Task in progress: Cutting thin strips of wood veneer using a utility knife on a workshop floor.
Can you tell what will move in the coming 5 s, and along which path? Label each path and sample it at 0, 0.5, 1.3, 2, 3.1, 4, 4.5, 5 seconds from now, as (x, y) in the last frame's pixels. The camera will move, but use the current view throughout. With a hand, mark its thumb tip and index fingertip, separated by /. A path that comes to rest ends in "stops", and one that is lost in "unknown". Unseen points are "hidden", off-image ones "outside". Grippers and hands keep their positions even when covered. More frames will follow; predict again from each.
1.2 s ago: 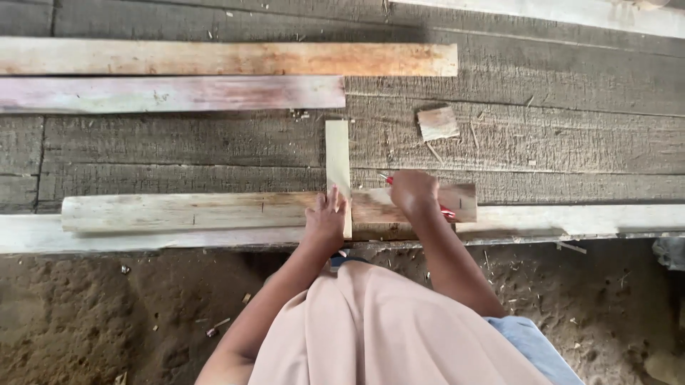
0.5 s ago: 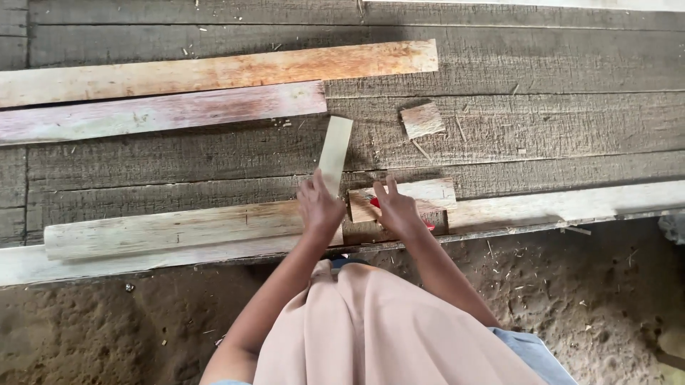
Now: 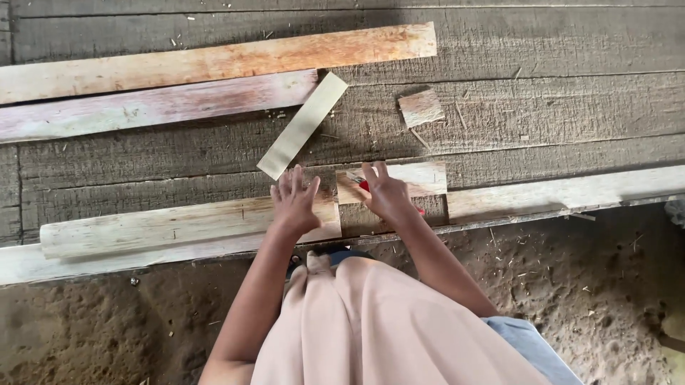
red utility knife: (383, 195) (401, 203) (407, 195) (414, 197) (440, 183) (422, 191) (416, 197) (409, 203)
long tan veneer strip: (188, 225) (175, 214) (173, 207) stops
short brown-streaked veneer piece: (392, 182) (384, 199) (385, 203) (387, 203) (391, 205) (391, 205) (391, 203) (385, 208)
left hand: (319, 225)/(316, 180) (321, 203)/(324, 188) (318, 210)/(327, 199) (329, 209)/(330, 190) (328, 211)/(330, 193) (335, 215)/(327, 193) (334, 216)/(322, 194) (323, 214)/(319, 196)
right hand: (363, 194)/(366, 165) (385, 195)/(377, 177) (400, 205)/(397, 181) (403, 203)/(397, 183) (426, 188)/(425, 175) (416, 200)/(412, 182) (405, 203)/(401, 184) (395, 209)/(392, 189)

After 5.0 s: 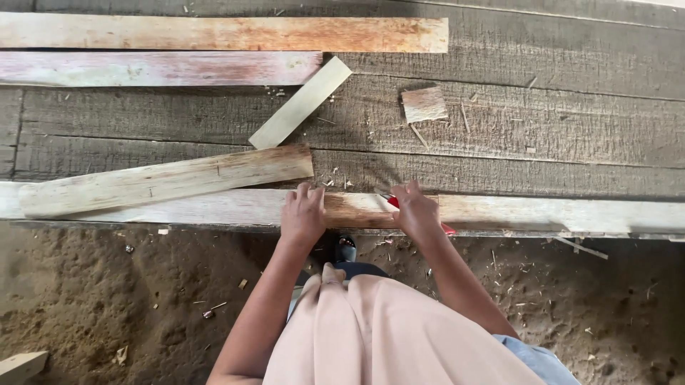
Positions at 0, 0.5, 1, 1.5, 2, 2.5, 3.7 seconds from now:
red utility knife: (411, 211) (337, 213) (339, 212) (337, 208) (311, 161) (360, 151) (440, 132)
long tan veneer strip: (171, 182) (171, 182) (171, 182) (177, 187) (163, 206) (119, 214) (255, 129)
short brown-streaked veneer piece: (380, 211) (380, 240) stops
pale wooden straightedge: (300, 104) (300, 104) (300, 104) (300, 104) (317, 127) (375, 160) (375, 160)
left hand: (321, 211)/(320, 192) (278, 205)/(275, 189) (270, 205)/(262, 198) (254, 199)/(259, 203) (232, 206)/(224, 180) (217, 191)/(226, 179) (265, 160)/(245, 99)
right hand: (396, 215)/(395, 194) (316, 220)/(314, 196) (327, 220)/(318, 198) (319, 212)/(319, 203) (305, 162)/(285, 138) (349, 154)/(340, 140) (440, 100)/(444, 97)

